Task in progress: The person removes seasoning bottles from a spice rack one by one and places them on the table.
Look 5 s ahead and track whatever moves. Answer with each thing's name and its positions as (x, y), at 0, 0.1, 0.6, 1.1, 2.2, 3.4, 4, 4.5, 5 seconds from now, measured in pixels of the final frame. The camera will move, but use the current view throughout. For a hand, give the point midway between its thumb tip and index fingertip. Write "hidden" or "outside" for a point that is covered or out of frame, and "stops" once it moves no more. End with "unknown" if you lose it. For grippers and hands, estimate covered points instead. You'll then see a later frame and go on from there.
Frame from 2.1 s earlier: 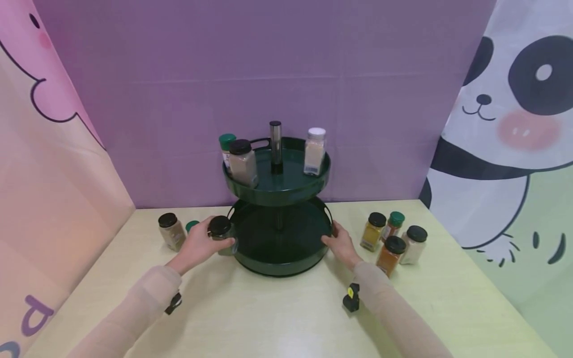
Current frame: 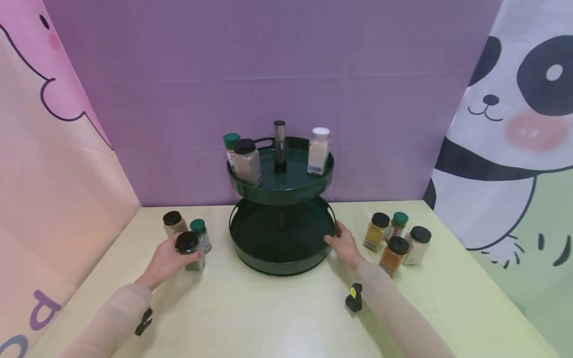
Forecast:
black-lidded jar of green herbs: (190, 252) (189, 251) (184, 251) (182, 250) (180, 251) (172, 252) stops
left hand: (197, 245) (195, 245) (189, 245) (187, 245) (186, 246) (201, 217) (227, 175) (235, 169) (235, 169)

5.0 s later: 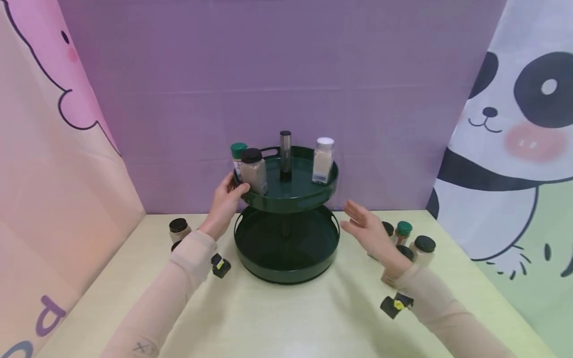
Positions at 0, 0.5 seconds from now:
right hand: (345, 210) (351, 166)

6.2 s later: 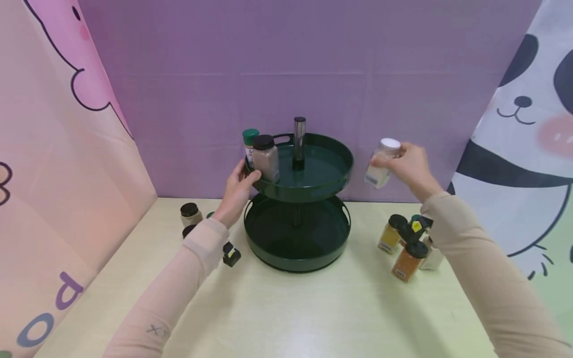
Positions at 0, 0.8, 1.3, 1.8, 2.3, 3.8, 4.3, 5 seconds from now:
white-lidded jar of white seasoning: hidden (382, 183) (380, 195) (376, 204) (374, 213) (367, 234) stops

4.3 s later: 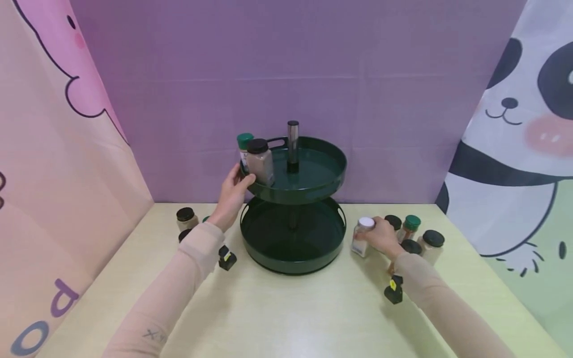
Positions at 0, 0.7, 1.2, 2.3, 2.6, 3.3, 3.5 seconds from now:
right hand: (363, 230) (364, 231) (365, 232) (364, 229) (365, 219) (357, 180) (350, 169)

